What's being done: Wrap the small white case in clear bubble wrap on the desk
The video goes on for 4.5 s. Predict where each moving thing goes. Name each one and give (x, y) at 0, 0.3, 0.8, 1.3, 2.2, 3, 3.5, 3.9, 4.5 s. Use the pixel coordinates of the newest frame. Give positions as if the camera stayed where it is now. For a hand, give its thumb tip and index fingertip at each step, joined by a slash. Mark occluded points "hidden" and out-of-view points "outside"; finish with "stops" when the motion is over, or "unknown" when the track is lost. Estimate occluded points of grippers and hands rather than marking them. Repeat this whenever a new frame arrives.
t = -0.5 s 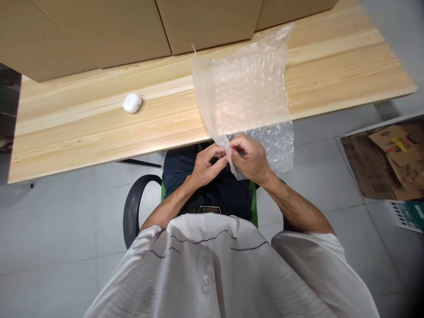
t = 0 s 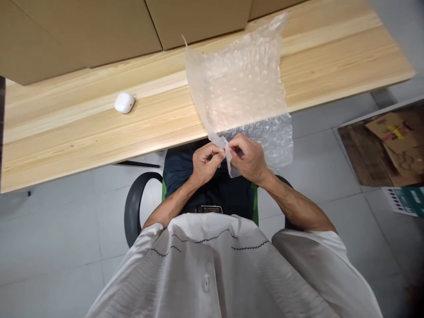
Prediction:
clear bubble wrap sheet: (244, 99) (244, 97) (243, 96) (245, 100) (249, 101) (260, 101) (276, 99) stops
left hand: (228, 150)/(224, 160) (230, 150)/(228, 157) (226, 149)/(221, 155) (231, 151)/(223, 161) (231, 153)/(224, 161) (228, 144)/(221, 153) (233, 167)/(230, 136) (218, 137)/(217, 142) (217, 137)/(217, 144)
right hand: (226, 148)/(229, 153) (230, 147)/(232, 152) (225, 151)/(224, 153) (229, 153)/(234, 156) (231, 149)/(238, 155) (238, 139)/(237, 151) (239, 137)/(226, 137) (233, 139)/(224, 134) (229, 142)/(226, 148)

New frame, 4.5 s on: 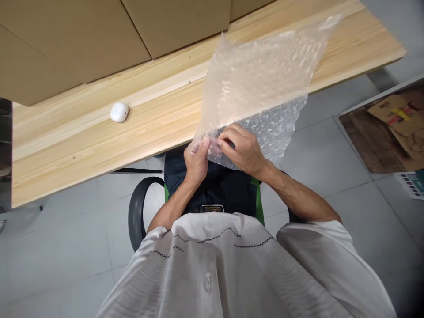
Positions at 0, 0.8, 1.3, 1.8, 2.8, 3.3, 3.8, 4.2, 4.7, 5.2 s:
clear bubble wrap sheet: (260, 95) (259, 98) (259, 101) (257, 102) (252, 106) (252, 105) (250, 105) (252, 105) stops
left hand: (207, 136)/(211, 143) (215, 147)/(212, 142) (211, 144)/(204, 152) (215, 146)/(212, 144) (209, 143)/(207, 146) (214, 145)/(211, 147) (217, 146)/(213, 151) (220, 149)/(214, 154) (215, 148)/(210, 152) (228, 153)/(222, 154)
right hand: (222, 140)/(220, 146) (224, 140)/(226, 145) (221, 145)/(223, 150) (221, 145)/(224, 150) (219, 149)/(218, 151) (223, 148)/(223, 154) stops

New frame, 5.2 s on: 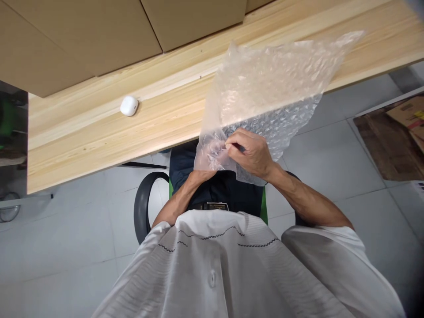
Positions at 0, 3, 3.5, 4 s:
clear bubble wrap sheet: (266, 104) (235, 102) (225, 106) (218, 108)
left hand: (237, 150)/(230, 152) (222, 158)/(216, 141) unknown
right hand: (232, 145)/(228, 152) (231, 140)/(232, 152) (220, 148)/(230, 161) (248, 130)/(245, 133)

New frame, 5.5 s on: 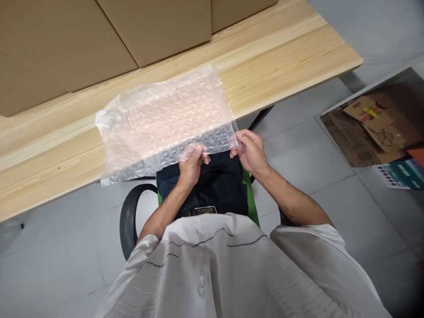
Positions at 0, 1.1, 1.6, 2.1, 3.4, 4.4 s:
clear bubble wrap sheet: (168, 124) (166, 115) (164, 115) (164, 117) (168, 118) (171, 118)
left hand: (203, 144)/(205, 151) (212, 148)/(211, 156) (210, 148)/(211, 161) (209, 148)/(207, 163) (207, 147)/(207, 170) (214, 172)/(207, 180)
right hand: (234, 130)/(235, 140) (222, 140)/(229, 148) (210, 150)/(217, 159) (212, 153)/(218, 163) (205, 158)/(214, 163) (211, 153)/(214, 156)

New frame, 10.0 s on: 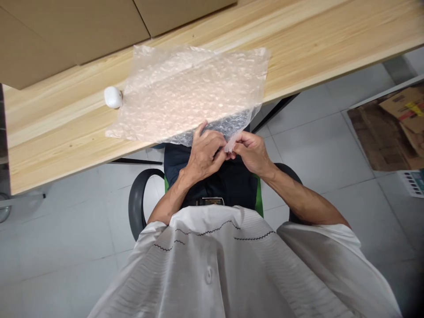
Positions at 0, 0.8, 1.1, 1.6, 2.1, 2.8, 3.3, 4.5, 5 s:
left hand: (224, 147)/(225, 150) (226, 145)/(226, 148) (228, 152)/(227, 142) (227, 148)/(225, 148) (226, 145)/(220, 151) (223, 148)/(221, 152) (221, 145)/(220, 151) (224, 149)/(219, 154) (216, 153)/(211, 158)

